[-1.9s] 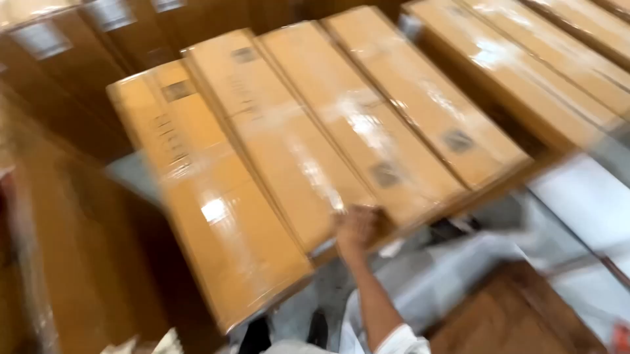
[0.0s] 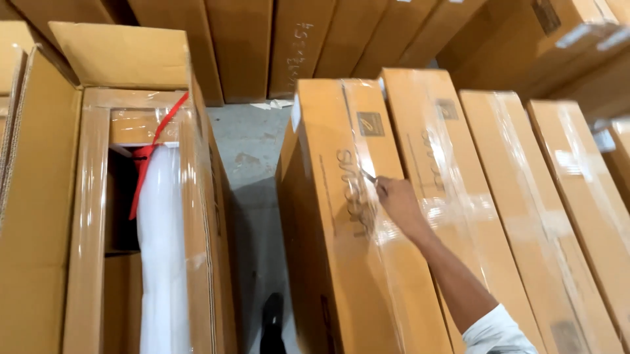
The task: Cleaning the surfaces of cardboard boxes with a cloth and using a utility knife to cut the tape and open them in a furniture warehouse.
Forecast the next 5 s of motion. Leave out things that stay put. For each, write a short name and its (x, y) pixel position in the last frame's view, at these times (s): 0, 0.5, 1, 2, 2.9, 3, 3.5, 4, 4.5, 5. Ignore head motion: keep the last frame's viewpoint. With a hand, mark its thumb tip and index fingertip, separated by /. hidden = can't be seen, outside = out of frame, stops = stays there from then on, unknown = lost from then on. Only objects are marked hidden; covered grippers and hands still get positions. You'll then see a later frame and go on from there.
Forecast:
thin utility knife blade: (369, 177) (398, 284) outside (398, 285) (398, 287) (396, 286) (396, 297) outside outside outside
right hand: (378, 185)/(378, 187) (408, 308)/(409, 306) outside (405, 302)/(404, 297) (404, 301)/(404, 297) (404, 302)/(404, 297) (403, 318)/(403, 312) outside outside outside

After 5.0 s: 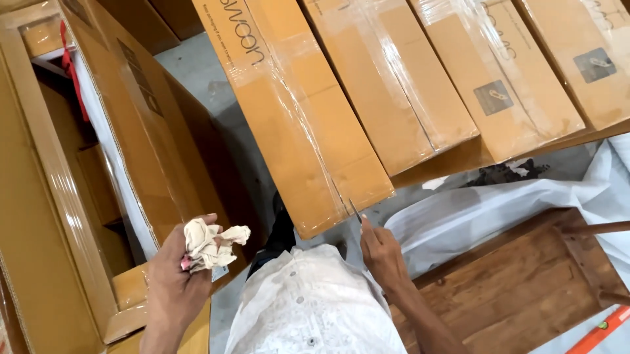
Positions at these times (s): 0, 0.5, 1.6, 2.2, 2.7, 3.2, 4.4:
crumpled cream cloth: (211, 245) (217, 251) (209, 248) (222, 260) (266, 262) (284, 283) (316, 226)
thin utility knife blade: (357, 213) (334, 171) (332, 177) (357, 225) (354, 224) (346, 232) (345, 240)
left hand: (210, 246)/(210, 220) (214, 265)/(215, 227) (205, 261)/(207, 226) (215, 273)/(226, 235) (249, 279)/(271, 242) (265, 290)/(295, 250) (308, 240)/(325, 209)
right hand: (363, 236)/(361, 218) (341, 189)/(339, 170) (338, 191)/(337, 174) (363, 243)/(363, 230) (358, 240)/(353, 247) (350, 240)/(350, 232) (347, 249)/(344, 244)

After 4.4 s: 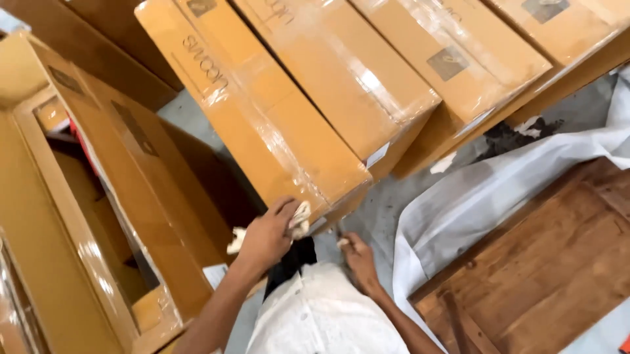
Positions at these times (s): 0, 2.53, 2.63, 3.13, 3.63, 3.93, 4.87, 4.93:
crumpled cream cloth: (293, 221) (310, 194) (294, 196) (263, 202) (260, 197) (262, 198) (257, 201) (257, 201)
thin utility knife blade: (340, 235) hidden (401, 202) (344, 220) (334, 222) (337, 223) (380, 194) (381, 193)
tall Swoon cardboard box: (251, 106) (307, 108) (300, 103) (256, 111) (251, 110) (251, 112) stops
left hand: (289, 236)/(299, 203) (330, 185)/(335, 181) (323, 204)/(332, 194) (286, 206)/(294, 194) (282, 204)/(290, 193) (281, 205)/(291, 193) (275, 207)/(285, 195) (275, 207)/(285, 196)
right hand: (342, 243)/(340, 239) (375, 199)/(374, 193) (392, 214)/(394, 208) (347, 233)/(345, 221) (342, 243)/(342, 228) (339, 238)/(343, 234) (386, 197)/(380, 202) (387, 195)/(382, 200)

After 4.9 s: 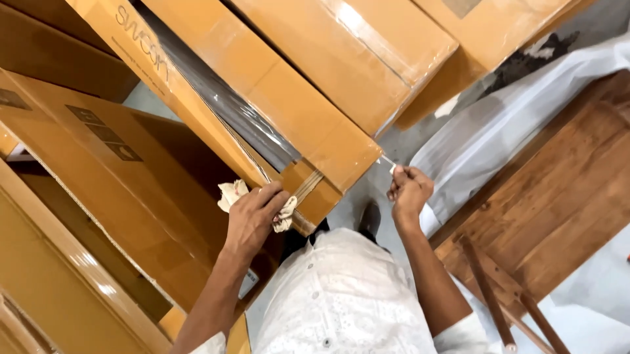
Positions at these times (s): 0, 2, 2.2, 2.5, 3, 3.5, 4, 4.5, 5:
crumpled cream cloth: (256, 205) (179, 67) (164, 45) (122, 14) outside outside outside outside outside
thin utility knife blade: (389, 163) hidden (375, 64) outside outside outside outside outside outside
tall Swoon cardboard box: (222, 96) (229, 68) (223, 69) (190, 54) outside outside outside outside outside
left hand: (277, 207)/(286, 193) (216, 77)/(216, 65) (196, 62)/(203, 45) (149, 30)/(159, 11) outside outside outside outside outside

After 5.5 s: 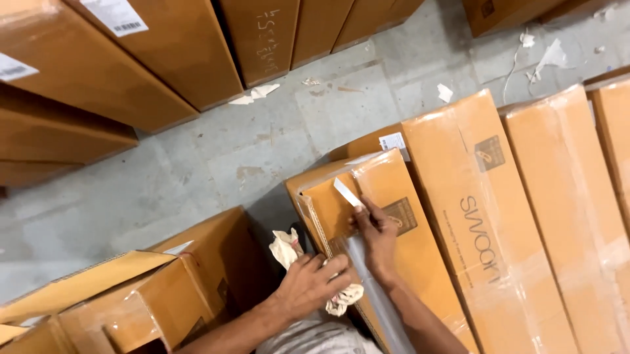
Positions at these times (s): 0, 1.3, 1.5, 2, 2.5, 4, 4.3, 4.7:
crumpled cream cloth: (305, 267) (369, 142) (398, 138) (412, 187) (412, 195) (474, 145) stops
thin utility knife blade: (348, 194) (420, 342) (380, 291) (305, 138) (331, 154) (397, 175) (345, 219) (381, 237)
tall Swoon cardboard box: (389, 290) (432, 311) (431, 305) (417, 288) (421, 284) (438, 273) (441, 276) (443, 286)
left hand: (336, 289)/(347, 276) (340, 167)/(343, 190) (360, 158)/(354, 176) (383, 163)/(360, 191) (387, 162)/(375, 186) (440, 152)/(439, 163) (439, 151)/(440, 164) (436, 149)/(433, 168)
right hand: (360, 208)/(361, 197) (406, 353)/(410, 346) (356, 308)/(358, 288) (293, 125)/(296, 123) (327, 140)/(329, 134) (373, 168)/(372, 176) (337, 203)/(335, 209) (365, 224)/(367, 233)

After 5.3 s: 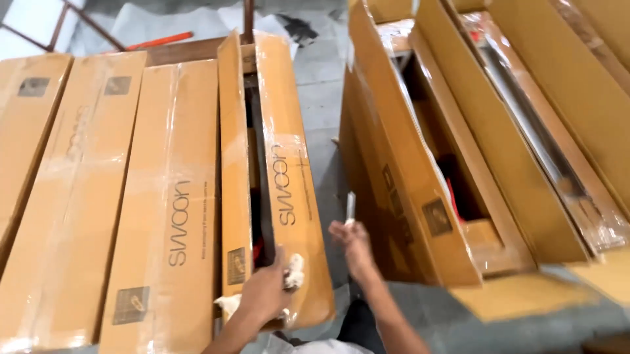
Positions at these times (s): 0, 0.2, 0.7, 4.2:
crumpled cream cloth: (281, 285) (287, 255) (346, 232) hidden
thin utility knife blade: (350, 209) (331, 209) hidden (300, 110)
tall Swoon cardboard box: (266, 187) (271, 185) (289, 151) (280, 135)
left hand: (285, 292)/(276, 247) (310, 252)/(280, 218) (364, 235)/(346, 197) (313, 247)/(307, 233)
right hand: (346, 225)/(342, 225) (328, 220)/(321, 226) (354, 229)/(346, 232) (304, 107)/(303, 111)

